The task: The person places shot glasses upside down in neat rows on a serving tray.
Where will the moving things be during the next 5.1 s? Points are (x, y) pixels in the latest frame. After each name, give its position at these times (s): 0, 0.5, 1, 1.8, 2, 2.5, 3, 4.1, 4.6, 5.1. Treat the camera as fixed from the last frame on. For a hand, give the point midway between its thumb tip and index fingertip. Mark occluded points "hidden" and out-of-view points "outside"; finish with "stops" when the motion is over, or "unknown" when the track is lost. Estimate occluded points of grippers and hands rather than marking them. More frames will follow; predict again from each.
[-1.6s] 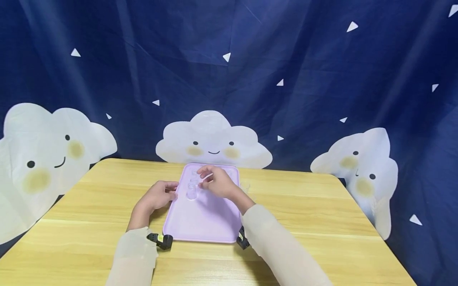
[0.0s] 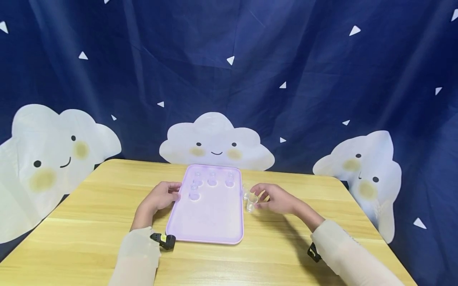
clear shot glass: (252, 203) (252, 203) (251, 203) (249, 198) (247, 192) (234, 178) (223, 177) (217, 183) (216, 185) (213, 187)
right hand: (252, 200) (250, 206) (249, 207) (246, 200) (242, 192) (229, 179) (218, 178) (213, 185) (212, 184) (209, 186)

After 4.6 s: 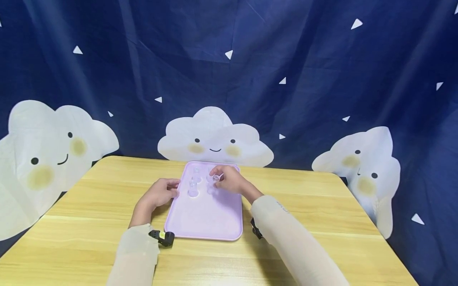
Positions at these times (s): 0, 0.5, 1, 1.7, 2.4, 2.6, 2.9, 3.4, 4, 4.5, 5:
clear shot glass: (245, 190) (245, 190) (245, 190) (245, 190) (246, 187) (246, 187) (246, 188) (248, 182) (246, 181) (240, 179) (234, 180)
right hand: (211, 182) (207, 183) (207, 185) (225, 172) (245, 188) (245, 191) (245, 192) (246, 185) (241, 183) (236, 180) (231, 180)

